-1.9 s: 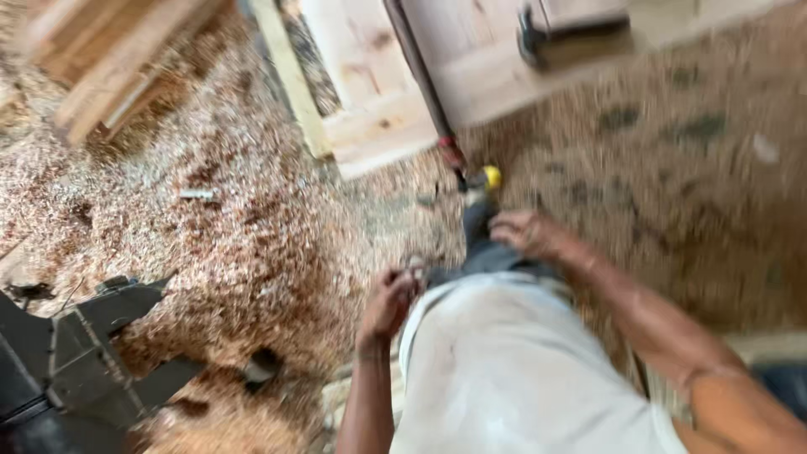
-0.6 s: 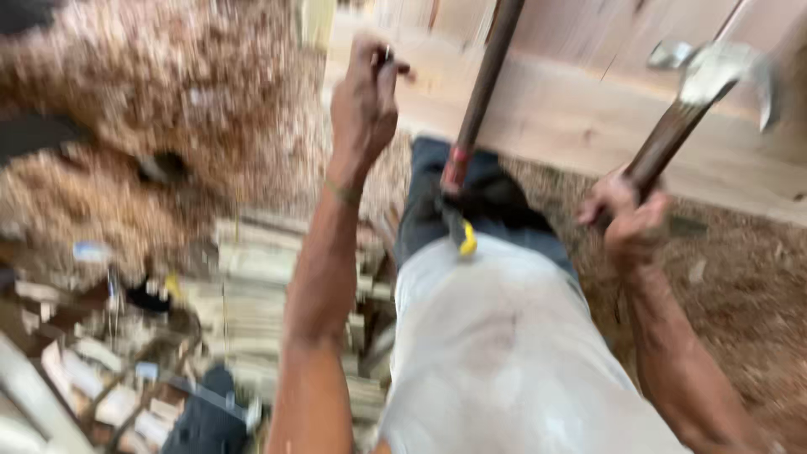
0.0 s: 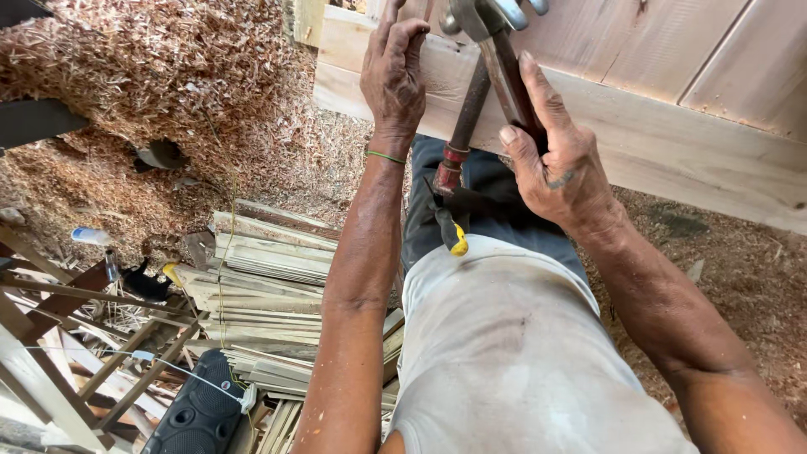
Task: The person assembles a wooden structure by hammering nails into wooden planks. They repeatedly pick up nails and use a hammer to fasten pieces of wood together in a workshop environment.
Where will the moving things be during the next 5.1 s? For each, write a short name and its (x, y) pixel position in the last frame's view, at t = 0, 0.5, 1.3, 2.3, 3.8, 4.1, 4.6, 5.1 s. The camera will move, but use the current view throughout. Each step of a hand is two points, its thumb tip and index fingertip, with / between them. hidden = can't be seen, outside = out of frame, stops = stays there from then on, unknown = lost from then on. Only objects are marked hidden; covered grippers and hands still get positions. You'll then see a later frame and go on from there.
claw hammer with dark wooden handle: (499, 57) (463, 60) (460, 56) (513, 32) (398, 31) outside outside (435, 35)
left hand: (420, 34)/(420, 26) (422, 30)/(427, 24) (361, 84)/(345, 63) (379, 40)/(374, 31) (395, 26)/(387, 21) (376, 52)/(364, 28) (390, 135)/(373, 123) (378, 126)/(384, 113)
right hand: (509, 132)/(533, 66) (483, 129)/(492, 59) (489, 100)/(490, 32) (523, 84)/(532, 15) (450, 77)/(419, 17) (509, 74)/outside (487, 36)/outside (482, 82)/(464, 29)

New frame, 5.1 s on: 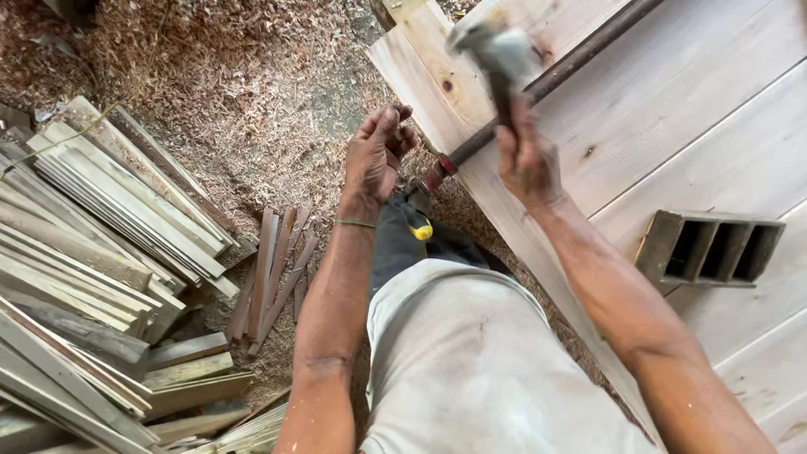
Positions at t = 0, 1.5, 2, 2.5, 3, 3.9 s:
claw hammer with dark wooden handle: (497, 73) (474, 208) (474, 140) (466, 128) (570, 281) (469, 153)
left hand: (390, 115)/(395, 112) (483, 107)/(486, 110) (478, 115)/(477, 114) (356, 46)/(365, 50) (286, 130)/(307, 137) (308, 29)/(333, 33)
right hand: (501, 127)/(510, 87) (416, 202)/(420, 200) (446, 149)/(446, 152) (438, 136)/(418, 139) (530, 253)/(501, 238) (444, 155)/(436, 164)

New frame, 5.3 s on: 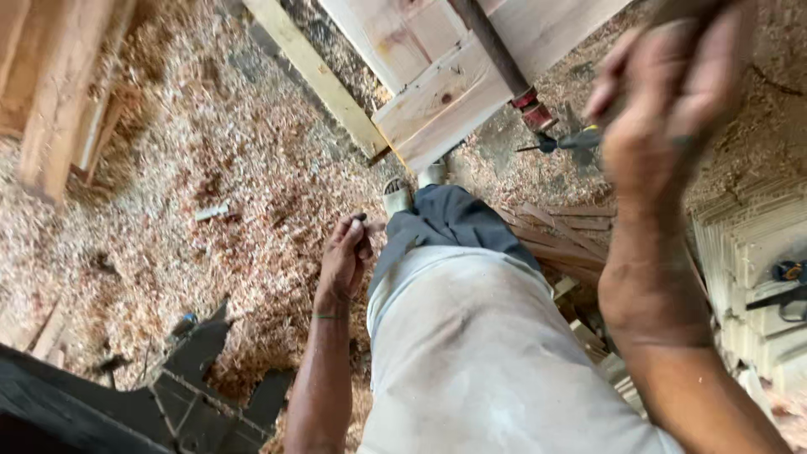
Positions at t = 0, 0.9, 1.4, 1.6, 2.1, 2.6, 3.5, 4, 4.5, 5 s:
claw hammer with dark wooden handle: (675, 19) (486, 52) outside (555, 35) (588, 59) (561, 30) (529, 112) (424, 57) outside outside
left hand: (358, 222)/(362, 217) (348, 92)/(343, 85) (356, 91)/(355, 86) (352, 94)/(356, 90) (276, 195)/(284, 190) (293, 198)/(298, 192) (271, 136)/(270, 129) outside unknown
right hand: (665, 67)/(658, 28) (530, 69)/(542, 75) (566, 49)/(578, 27) (553, 97)/(575, 55) (564, 80)/(590, 31) (547, 86)/(588, 39) (497, 144)/(513, 122) (413, 93)/(423, 106) outside outside

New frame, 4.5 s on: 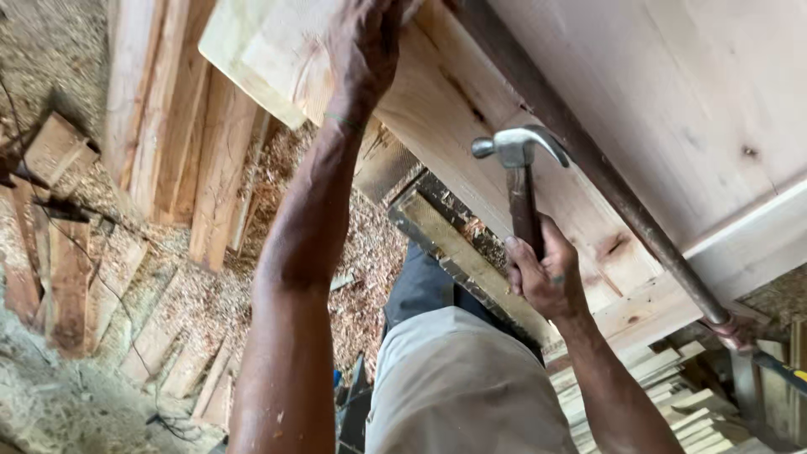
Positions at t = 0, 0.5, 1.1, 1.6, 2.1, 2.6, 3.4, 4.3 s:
claw hammer with dark wooden handle: (521, 183) (538, 67) (463, 33) (446, 1) (462, 25) (452, 13) (445, 53) (403, 119)
right hand: (511, 243)/(511, 223) (484, 144)/(494, 130) (451, 108)/(451, 114) (445, 84)/(442, 97) (460, 106)/(450, 115) (449, 102)/(445, 114) (448, 113)/(458, 109) (423, 161)/(442, 160)

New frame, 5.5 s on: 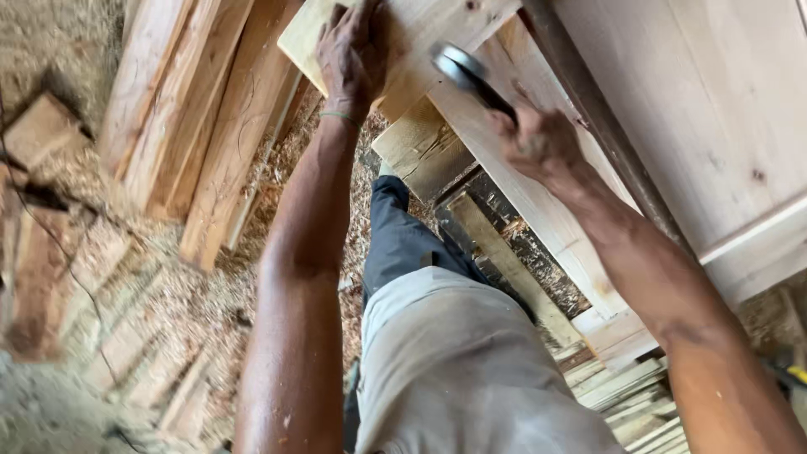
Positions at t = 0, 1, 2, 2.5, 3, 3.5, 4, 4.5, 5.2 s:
claw hammer with dark wooden handle: (477, 83) (529, 100) (600, 194) (600, 194) (600, 194) (600, 194) (600, 194) (542, 192) (517, 131)
small bunch of nails: hidden hidden hidden hidden hidden (635, 176) (585, 193) hidden hidden
left hand: outside outside (342, 24)/(342, 32) (309, 20)/(310, 33) (332, 8)/(323, 12) (608, 99)/(665, 124) (573, 192)/(577, 191) (448, 52)/(458, 53) (470, 36)/(475, 39)
right hand: (490, 113)/(500, 121) (505, 126)/(490, 107) (629, 205)/(658, 192) unknown

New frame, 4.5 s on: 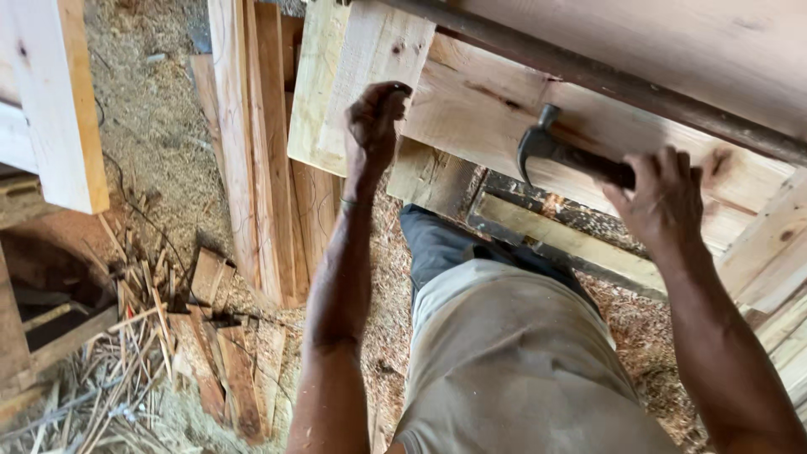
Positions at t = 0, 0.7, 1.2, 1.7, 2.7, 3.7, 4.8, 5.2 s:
claw hammer with dark wooden handle: (570, 155) (483, 128) (505, 131) (615, 234) (553, 178) (456, 63) outside (459, 11)
left hand: (404, 92)/(414, 87) (418, 68)/(423, 67) (431, 60)/(433, 64) (372, 66)/(384, 55) (344, 105)/(348, 111) (397, 40)/(401, 33) (356, 120)/(352, 103) (367, 99)/(372, 93)
right hand: (600, 190)/(628, 154) (467, 187)/(460, 197) (470, 181)/(461, 187) (574, 220)/(531, 211) (471, 181)/(461, 169) (457, 127)/(465, 141) (462, 52)/(459, 73) (478, 43)/(462, 82)

